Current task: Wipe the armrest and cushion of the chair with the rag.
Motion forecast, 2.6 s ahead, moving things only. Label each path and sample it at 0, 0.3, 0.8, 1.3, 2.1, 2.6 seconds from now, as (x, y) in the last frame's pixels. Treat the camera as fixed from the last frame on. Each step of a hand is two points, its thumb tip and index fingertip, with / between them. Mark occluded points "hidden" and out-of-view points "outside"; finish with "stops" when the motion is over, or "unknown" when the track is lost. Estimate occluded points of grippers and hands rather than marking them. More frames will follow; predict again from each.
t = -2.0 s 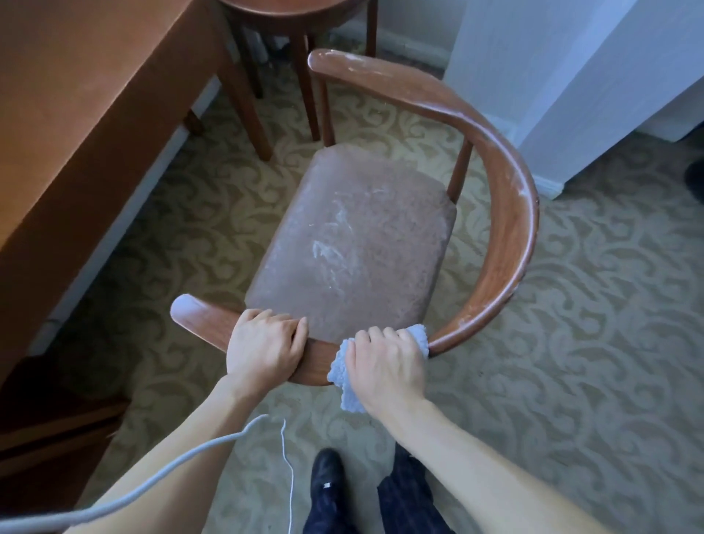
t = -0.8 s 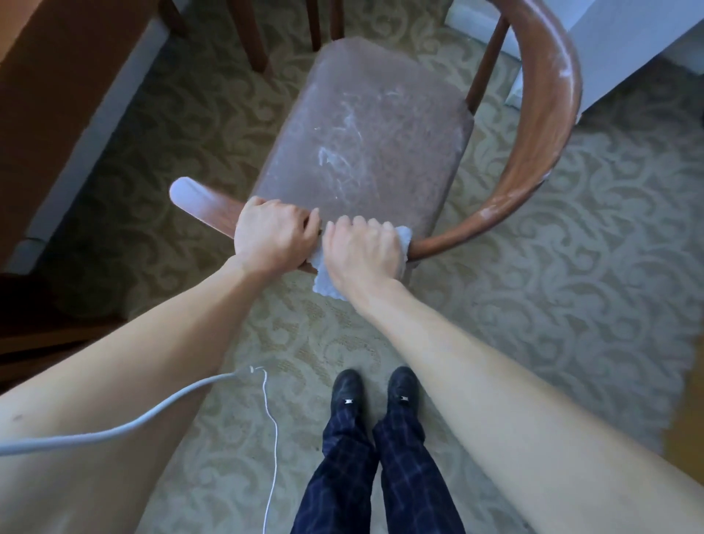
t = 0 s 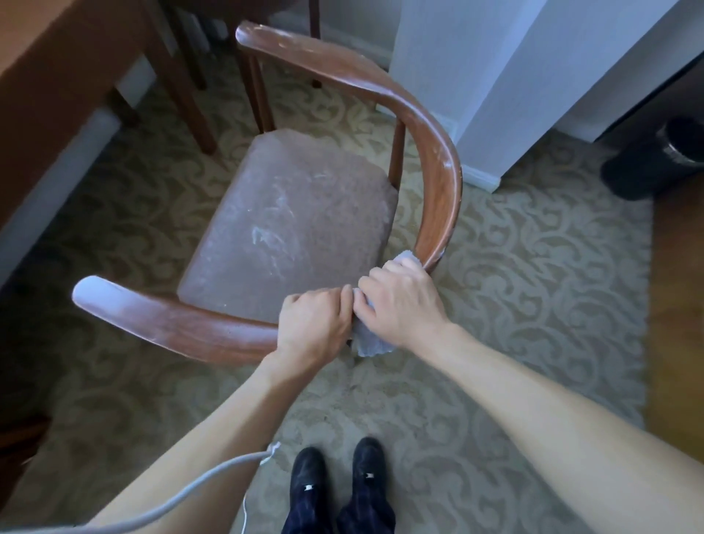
light blue rag: (383, 306) (403, 276) (412, 266) (403, 270) (437, 200) (434, 164)
left hand: (344, 299)/(341, 311) (357, 298)/(357, 298) (359, 298)/(351, 311) (354, 300)/(345, 313) (382, 278)/(387, 280) (433, 210)/(437, 228)
right hand: (364, 283)/(380, 301) (400, 259)/(410, 272) (392, 254)/(405, 264) (401, 267)/(394, 260) (437, 192)/(454, 192) (431, 161)/(449, 153)

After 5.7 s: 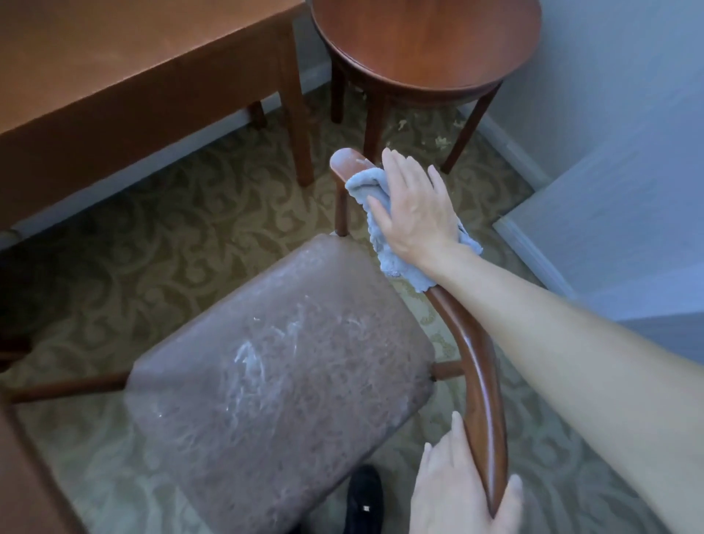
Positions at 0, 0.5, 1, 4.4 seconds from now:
light blue rag: (401, 233) (426, 270) (464, 354) (420, 222)
right hand: (375, 197)/(392, 156) (413, 252)/(444, 205) (452, 345)/(488, 284) (410, 194)/(404, 222)

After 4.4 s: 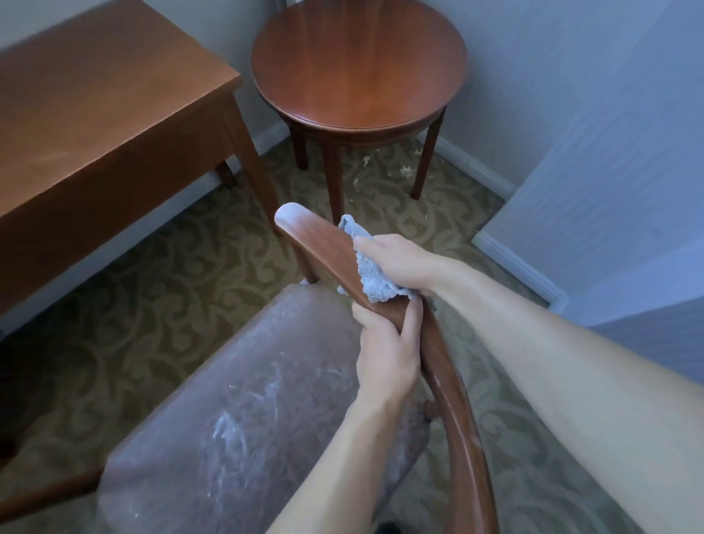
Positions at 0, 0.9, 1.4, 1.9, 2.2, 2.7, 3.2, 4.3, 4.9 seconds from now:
light blue rag: (372, 264) (403, 261) (376, 248) (367, 212) (373, 213) (346, 208) (339, 229) (403, 285) (393, 280)
left hand: (412, 291)/(373, 293) (377, 301)/(334, 264) (349, 260)/(316, 249) (380, 263)/(329, 254) (382, 259)/(337, 265) (373, 247)/(355, 266) (341, 234)/(355, 249) (371, 281)/(386, 288) (404, 334)/(404, 333)
right hand: (355, 239)/(356, 267) (405, 222)/(394, 248) (368, 214)/(364, 241) (359, 183)/(357, 210) (365, 186)/(355, 204) (330, 187)/(325, 205) (329, 221)/(322, 239) (405, 282)/(387, 283) (401, 274)/(372, 263)

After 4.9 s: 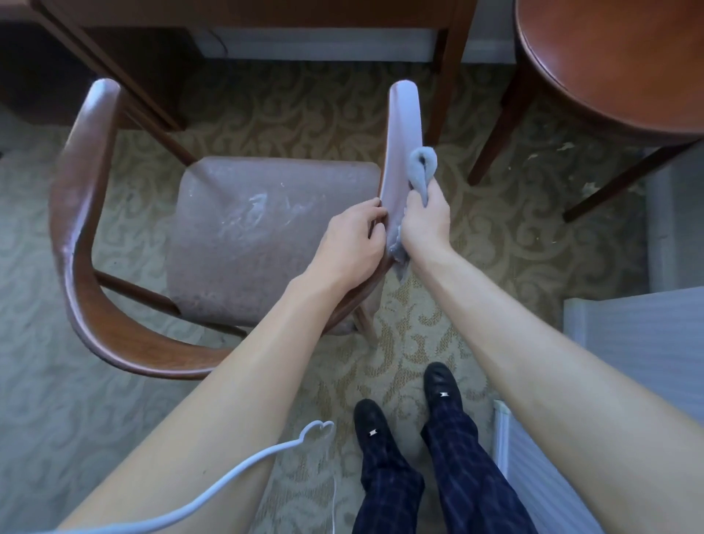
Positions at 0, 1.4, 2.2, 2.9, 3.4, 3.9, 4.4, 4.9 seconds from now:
light blue rag: (412, 198) (378, 276) (362, 286) (332, 318) (341, 310) (274, 357) (269, 364) (285, 362)
left hand: (372, 227)/(377, 231) (347, 266)/(374, 267) (318, 304)/(326, 319) (288, 324)/(269, 355) (250, 316)/(261, 342) (243, 318)/(269, 349) (246, 326)/(240, 350) (133, 304)/(150, 322)
right hand: (419, 197)/(414, 174) (359, 288)/(382, 264) (349, 302)/(384, 274) (327, 321)/(331, 309) (338, 309)/(337, 302) (254, 351)/(271, 343) (270, 342)/(260, 349) (294, 334)/(289, 343)

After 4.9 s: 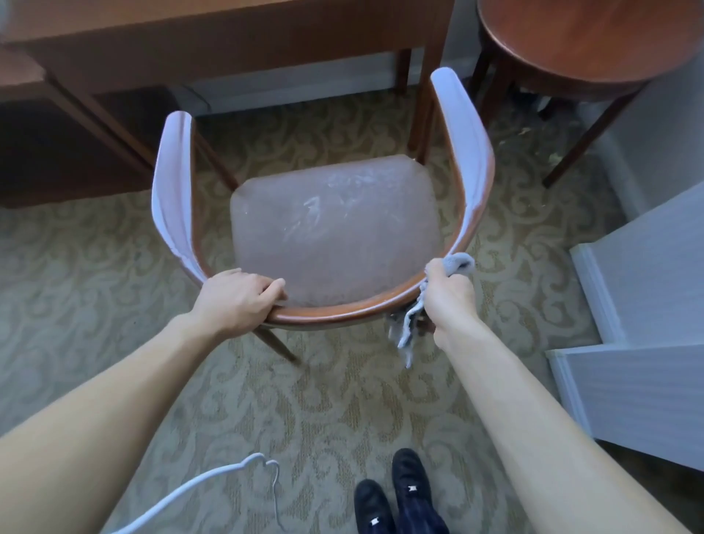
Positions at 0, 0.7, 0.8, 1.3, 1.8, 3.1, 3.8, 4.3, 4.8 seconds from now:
light blue rag: (429, 295) (413, 298) (403, 303) (405, 303) (392, 306) (354, 312) (351, 318) (377, 311) (308, 323)
left hand: (279, 278)/(281, 304) (282, 287)/(281, 298) (282, 287)/(281, 298) (285, 287)/(291, 295) (283, 285)/(294, 293) (282, 287)/(290, 296) (286, 284)/(285, 298) (283, 286)/(281, 302) (284, 294)/(282, 308)
right hand: (436, 265)/(424, 281) (411, 288)/(409, 295) (398, 296)/(401, 302) (403, 291)/(400, 298) (379, 300)/(395, 305) (338, 329)/(380, 310) (346, 316)/(352, 305) (368, 312)/(365, 305) (294, 319)/(303, 314)

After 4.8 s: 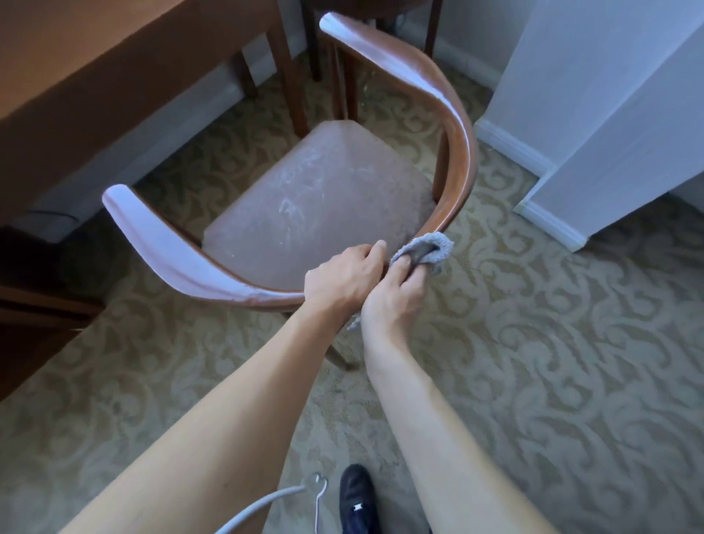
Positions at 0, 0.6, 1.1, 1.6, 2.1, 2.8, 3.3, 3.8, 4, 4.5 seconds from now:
light blue rag: (416, 255) (438, 238) (369, 297) (393, 283) (361, 303) (401, 266) (315, 289) (239, 309) (234, 309) (240, 311)
left hand: (374, 253)/(375, 271) (377, 242)/(396, 250) (380, 239)/(392, 268) (318, 257)/(316, 280) (308, 274)/(320, 275) (303, 261)/(325, 271) unknown
right hand: (406, 258)/(400, 258) (438, 234)/(431, 231) (353, 286)/(357, 282) (387, 258)/(391, 266) (360, 288)/(375, 281) (389, 252)/(401, 261) unknown

